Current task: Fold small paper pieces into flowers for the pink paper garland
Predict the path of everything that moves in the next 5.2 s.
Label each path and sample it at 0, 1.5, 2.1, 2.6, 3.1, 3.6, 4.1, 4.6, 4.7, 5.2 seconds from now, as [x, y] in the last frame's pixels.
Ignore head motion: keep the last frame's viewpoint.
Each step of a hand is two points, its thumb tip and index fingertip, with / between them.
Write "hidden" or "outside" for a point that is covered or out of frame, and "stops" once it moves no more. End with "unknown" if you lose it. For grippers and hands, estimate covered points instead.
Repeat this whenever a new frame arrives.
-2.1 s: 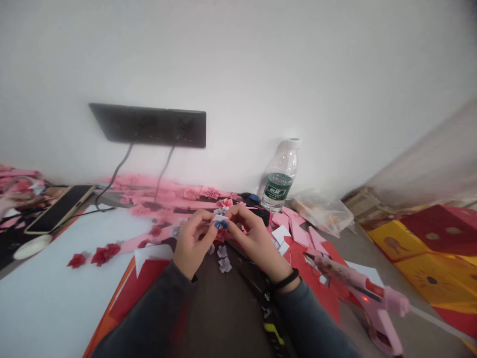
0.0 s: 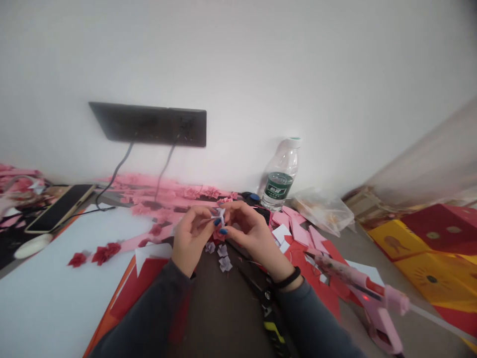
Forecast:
left hand: [219, 219]/[212, 219] [218, 218]/[213, 218] [219, 219]/[215, 218] [220, 222]/[212, 221] [220, 224]/[214, 219] [221, 223]/[221, 214] [221, 223]/[222, 218] [221, 224]/[216, 222] [220, 223]/[216, 223] [223, 221]/[221, 220]
right hand: [220, 227]/[220, 210] [225, 219]/[223, 211] [224, 218]/[226, 216] [226, 218]/[230, 211] [227, 218]/[226, 217] [226, 218]/[222, 219] [226, 217]/[227, 221] [226, 217]/[226, 218] [225, 220]/[225, 218] [227, 214]/[228, 218]

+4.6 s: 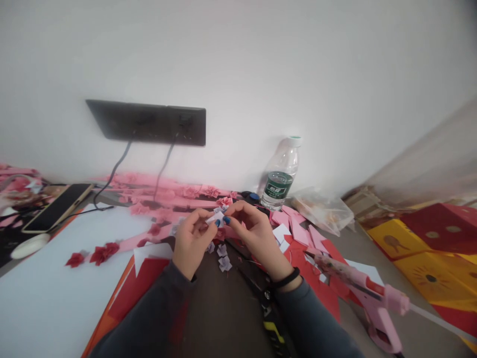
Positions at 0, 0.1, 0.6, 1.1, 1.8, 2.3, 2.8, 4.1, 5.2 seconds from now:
left hand: [220, 223]/[216, 222] [219, 223]/[216, 222] [223, 220]/[220, 220] [224, 220]/[222, 219] [222, 221]/[220, 222] [221, 219]/[218, 220] [221, 219]/[214, 225] [216, 220]/[216, 210] [213, 220]/[216, 212]
right hand: [226, 217]/[226, 217] [225, 219]/[224, 218] [227, 214]/[228, 218] [226, 217]/[216, 216] [226, 220]/[222, 225] [226, 218]/[223, 224] [222, 220]/[224, 222] [223, 218]/[226, 225] [219, 218]/[225, 229]

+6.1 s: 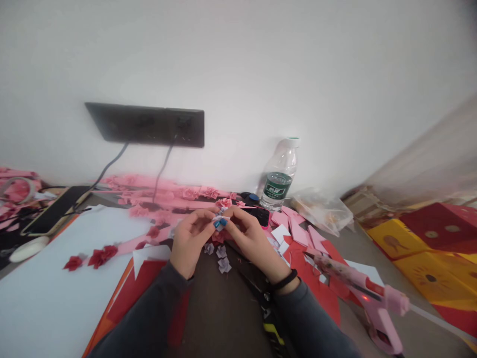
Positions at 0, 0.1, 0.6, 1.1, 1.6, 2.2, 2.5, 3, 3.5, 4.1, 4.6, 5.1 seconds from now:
left hand: [218, 222]/[214, 219] [218, 222]/[215, 221] [216, 220]/[219, 223] [221, 222]/[215, 217] [222, 223]/[222, 224] [221, 227]/[225, 228] [222, 228]/[224, 224] [225, 224]/[223, 225] [219, 219]/[213, 222] [216, 221]/[212, 217] [217, 221]/[215, 217] [218, 221]/[216, 218]
right hand: [222, 218]/[224, 228] [221, 217]/[224, 228] [225, 215]/[227, 227] [222, 217]/[225, 228] [225, 216]/[229, 220] [224, 219]/[225, 226] [224, 218]/[226, 224] [235, 209]/[234, 215] [224, 219]/[217, 218] [222, 219]/[220, 221] stops

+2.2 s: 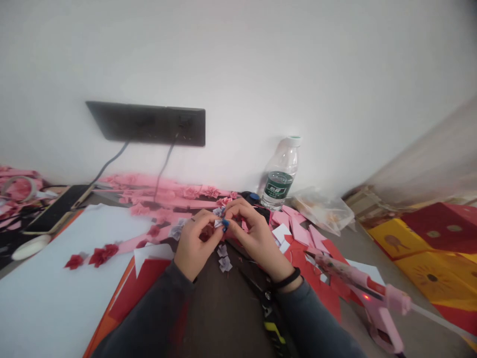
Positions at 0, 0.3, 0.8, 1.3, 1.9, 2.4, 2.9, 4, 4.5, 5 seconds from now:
left hand: [222, 226]/[226, 227] [223, 227]/[225, 223] [226, 223]/[224, 224] [220, 218]/[214, 221] [217, 220]/[213, 216] [218, 220]/[215, 216] [219, 220]/[216, 217] [213, 214]/[218, 219] stops
right hand: [225, 218]/[226, 225] [225, 217]/[227, 223] [236, 208]/[235, 214] [224, 218]/[218, 217] [223, 218]/[221, 220] [222, 219]/[220, 219] [224, 217]/[223, 220] [224, 220]/[227, 225] [221, 220]/[225, 227] [224, 218]/[228, 224]

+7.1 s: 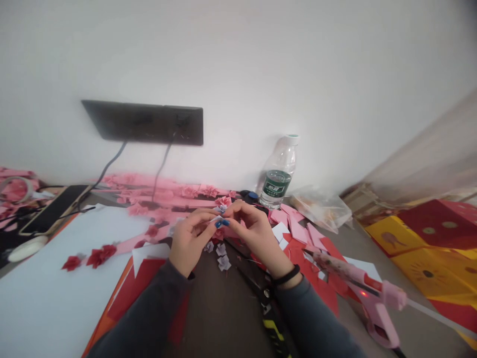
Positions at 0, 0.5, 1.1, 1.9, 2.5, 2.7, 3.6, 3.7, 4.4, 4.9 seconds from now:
left hand: [219, 220]/[221, 221] [219, 223]/[223, 227] [217, 224]/[214, 233] [215, 222]/[221, 225] [214, 222]/[220, 213] [212, 219]/[213, 211] [218, 219]/[216, 219] [218, 219]/[215, 218] [220, 219]/[216, 207] [218, 219]/[216, 206]
right hand: [222, 217]/[225, 218] [222, 217]/[226, 225] [228, 211]/[230, 222] [218, 221]/[225, 228] [225, 214]/[225, 214] [225, 216]/[224, 214] [225, 218]/[221, 220] [225, 217]/[222, 220] [226, 215]/[218, 218] [228, 218]/[216, 224]

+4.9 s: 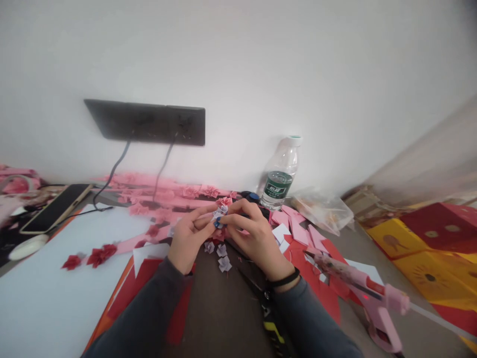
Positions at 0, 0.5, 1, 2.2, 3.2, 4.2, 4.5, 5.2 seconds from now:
small pale lavender folded paper piece: [218, 219] [219, 220] [221, 216] [221, 219] [225, 220] [223, 220] [223, 223] [221, 229]
left hand: [219, 219]/[217, 206] [218, 217]/[216, 211] [218, 218]/[209, 210] [214, 221]/[218, 217] [216, 222]/[224, 218] [219, 219]/[219, 220] [220, 220]/[218, 222] [219, 218]/[217, 212]
right hand: [229, 218]/[217, 225] [233, 218]/[230, 220] [225, 215]/[222, 217] [223, 217]/[224, 220] [225, 217]/[228, 222] [224, 218]/[228, 221] [223, 220]/[227, 224] [219, 226]/[225, 230]

